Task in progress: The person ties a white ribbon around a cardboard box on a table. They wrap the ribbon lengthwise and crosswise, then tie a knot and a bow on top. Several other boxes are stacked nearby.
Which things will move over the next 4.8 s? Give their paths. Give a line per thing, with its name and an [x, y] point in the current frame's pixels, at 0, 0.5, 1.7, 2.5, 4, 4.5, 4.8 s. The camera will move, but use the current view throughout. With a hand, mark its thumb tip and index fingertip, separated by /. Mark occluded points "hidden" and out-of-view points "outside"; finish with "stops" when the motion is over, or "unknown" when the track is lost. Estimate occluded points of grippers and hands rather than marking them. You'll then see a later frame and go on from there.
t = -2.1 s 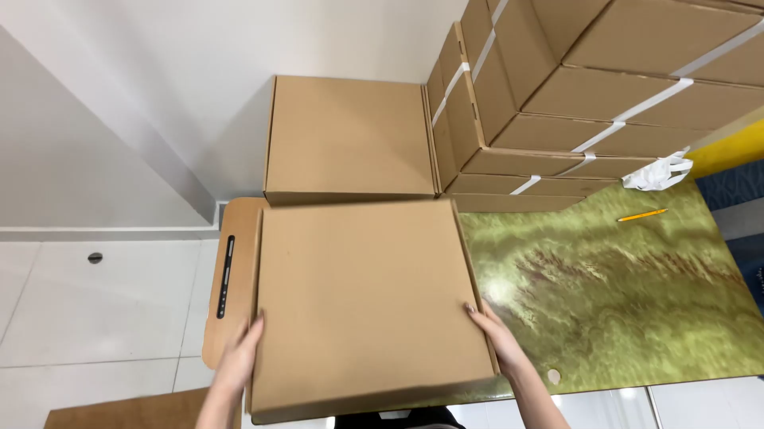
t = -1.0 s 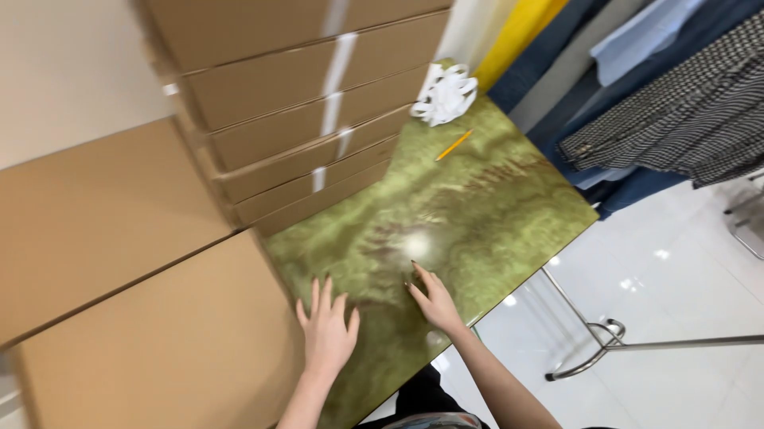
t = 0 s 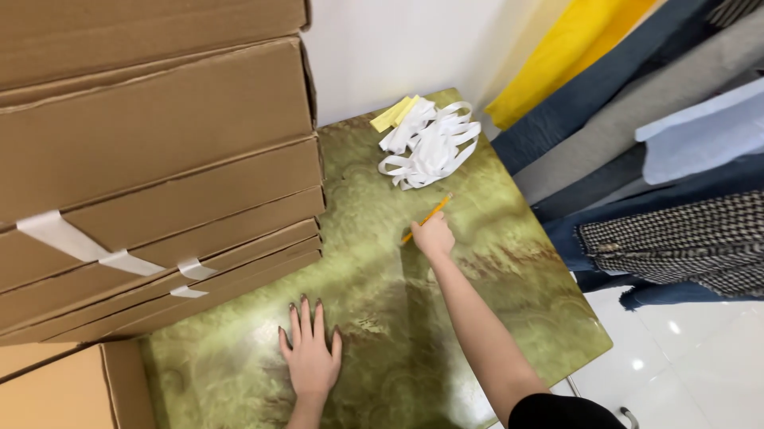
yellow pencil: [427, 218] [377, 210] [359, 176] stops
long white ribbon: hidden hidden [412, 141] [397, 311] [377, 363] [421, 372] [426, 364]
left hand: [337, 332]/[319, 305] [339, 324]/[321, 297] [334, 330]/[317, 301] [339, 325]/[356, 339] [205, 421]/[201, 417] [435, 409]/[431, 410] [324, 400]/[321, 419]
right hand: [413, 223]/[433, 222] [387, 233]/[391, 231] [386, 136]/[393, 141] [377, 391]/[373, 391] [539, 265]/[534, 278] [423, 339]/[414, 364] [572, 287]/[583, 319]

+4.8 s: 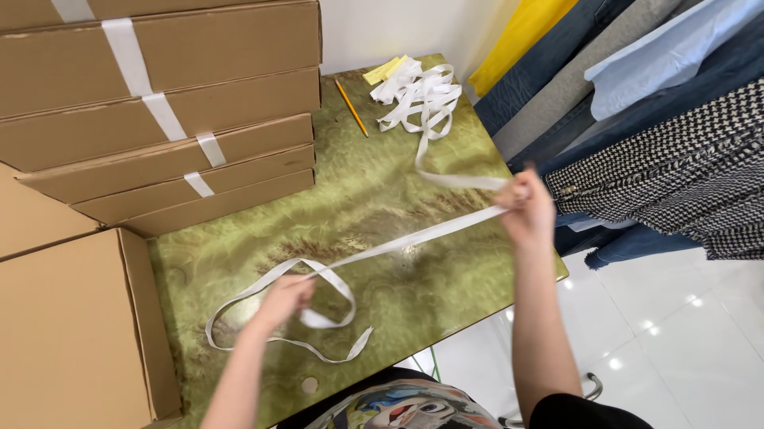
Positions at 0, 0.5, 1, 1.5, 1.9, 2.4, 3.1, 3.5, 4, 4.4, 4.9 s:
long white ribbon: [400, 243] [399, 227] [368, 239] [349, 246] [340, 250] [333, 254] [328, 256] [335, 255] [304, 257] stops
left hand: [311, 286]/[309, 299] [237, 281]/[239, 295] [258, 282]/[260, 290] [236, 282]/[234, 284] [242, 306]/[223, 295] [209, 296]/[209, 299] [215, 280]/[175, 263] [284, 297]/[272, 275] [248, 302]/[224, 287] [54, 391]/[44, 379] outside
right hand: [518, 171]/[525, 193] [627, 146]/[611, 158] [474, 213]/[483, 213] [368, 255]/[375, 230] [371, 253]/[377, 227] [371, 253]/[376, 225] [370, 252]/[376, 225] [369, 253]/[376, 226] [340, 263]/[345, 234] [218, 330]/[211, 311] [46, 397]/[112, 360]

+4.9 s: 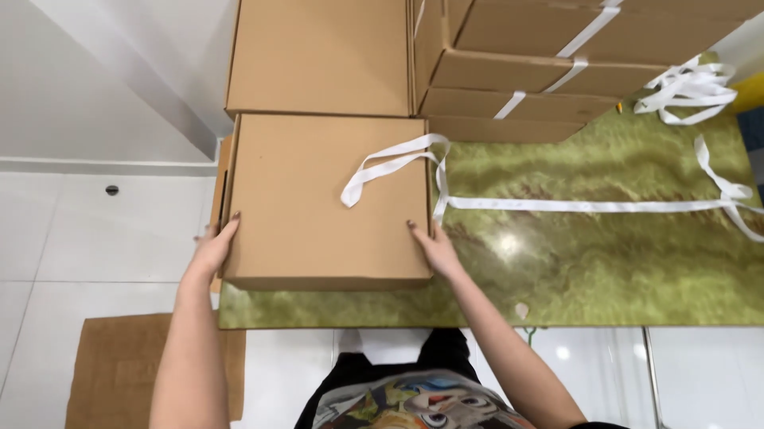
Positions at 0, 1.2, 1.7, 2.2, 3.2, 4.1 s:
brown cardboard box: [327, 200] [180, 281] [99, 320] [399, 258] [573, 218] [565, 213]
long white ribbon: [525, 205] [525, 205] [525, 205] [525, 205] [525, 205] [410, 214]
left hand: [243, 216]/[220, 225] [7, 327]/[35, 327] outside [286, 273]/[286, 262] [505, 233]/[484, 238] [397, 206]/[403, 212]
right hand: [401, 222]/[418, 218] [312, 278]/[311, 263] [264, 283]/[268, 258] [532, 306]/[528, 281] [688, 228]/[686, 212] [544, 203]/[541, 179]

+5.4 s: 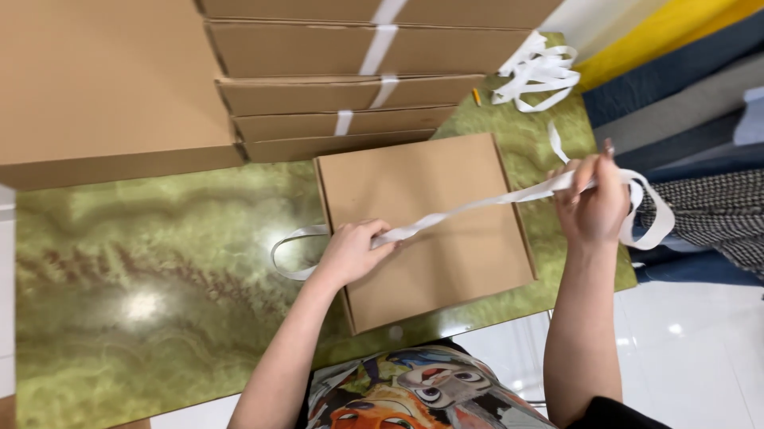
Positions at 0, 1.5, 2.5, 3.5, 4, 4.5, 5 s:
long white ribbon: [436, 219] [502, 179] [648, 164] [513, 185] [539, 176] [552, 183] [466, 223]
left hand: [395, 244]/[391, 240] [476, 205]/[475, 220] [496, 216]/[474, 214] [442, 185]/[455, 198] [353, 147]/[378, 164] [248, 129]/[272, 136] [298, 149]/[312, 145]
right hand: [600, 153]/[582, 193] [536, 185]/[534, 184] [513, 148]/[494, 126] [458, 198]/[461, 194] [531, 203]/[534, 204] [554, 283]/[556, 300] [472, 316]/[466, 325]

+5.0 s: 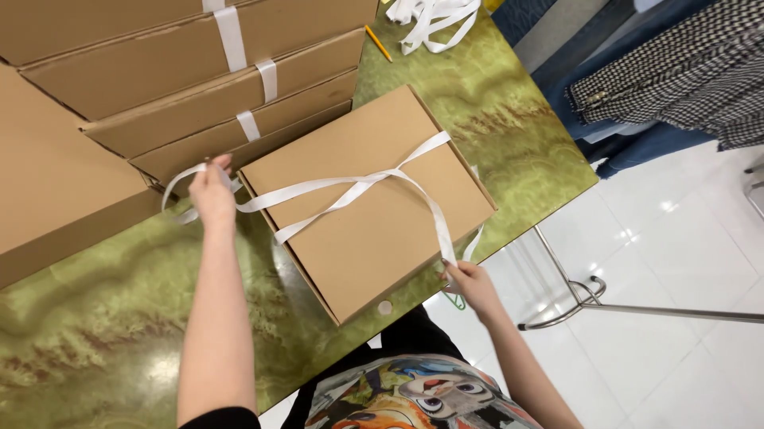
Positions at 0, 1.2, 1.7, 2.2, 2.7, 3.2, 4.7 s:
brown cardboard box: [368, 200] [440, 205] [434, 204] stops
long white ribbon: [380, 176] [441, 191] [433, 193] [432, 194] [434, 196] [439, 193] [426, 197]
left hand: [213, 165]/[227, 156] [256, 225]/[283, 231] [232, 209]/[247, 219] [242, 208]/[265, 225] [383, 224]/[370, 206] [383, 215]/[377, 218] [344, 201]/[340, 205]
right hand: [445, 264]/[443, 273] [552, 182]/[551, 196] [569, 174]/[573, 180] [609, 132]/[619, 129] [471, 198]/[467, 178] [472, 191]/[477, 186] [515, 173]/[510, 168]

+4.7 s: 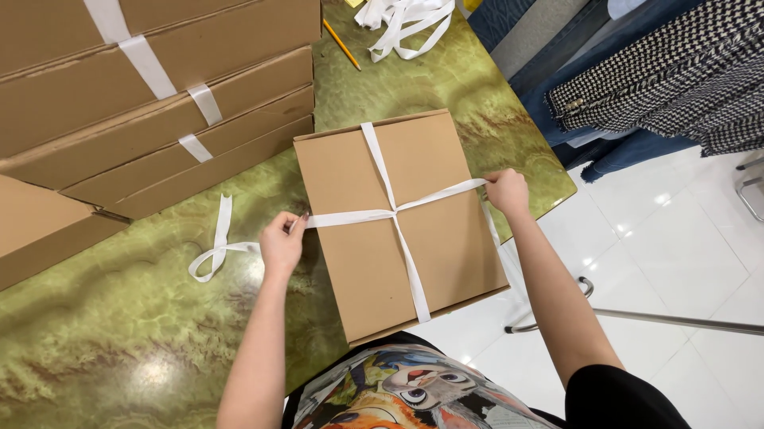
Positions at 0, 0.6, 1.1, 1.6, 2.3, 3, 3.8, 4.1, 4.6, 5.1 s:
brown cardboard box: [399, 223] [399, 223] [399, 220] [401, 218] [396, 207] [456, 182] [431, 288] [408, 263] [400, 268] [400, 268]
long white ribbon: [394, 212] [392, 211] [392, 210] [393, 209] [390, 204] [449, 176] [409, 274] [386, 256] [382, 258] [385, 274]
left hand: [304, 220]/[301, 224] [310, 220]/[304, 227] [310, 224]/[314, 222] [309, 214]/[320, 224] [317, 175]/[313, 204] [270, 232]/[285, 182] [318, 292]/[289, 265] [311, 280]/[279, 259] [291, 262]/[278, 237] [281, 211]/[291, 182]
right hand: [489, 185]/[483, 179] [477, 188]/[471, 180] [467, 157]/[468, 175] [452, 153]/[459, 165] [458, 130]/[453, 148] [567, 163]/[540, 146] [532, 253]/[530, 224] [492, 255]/[504, 218] [499, 222]/[501, 204] [426, 128]/[413, 104]

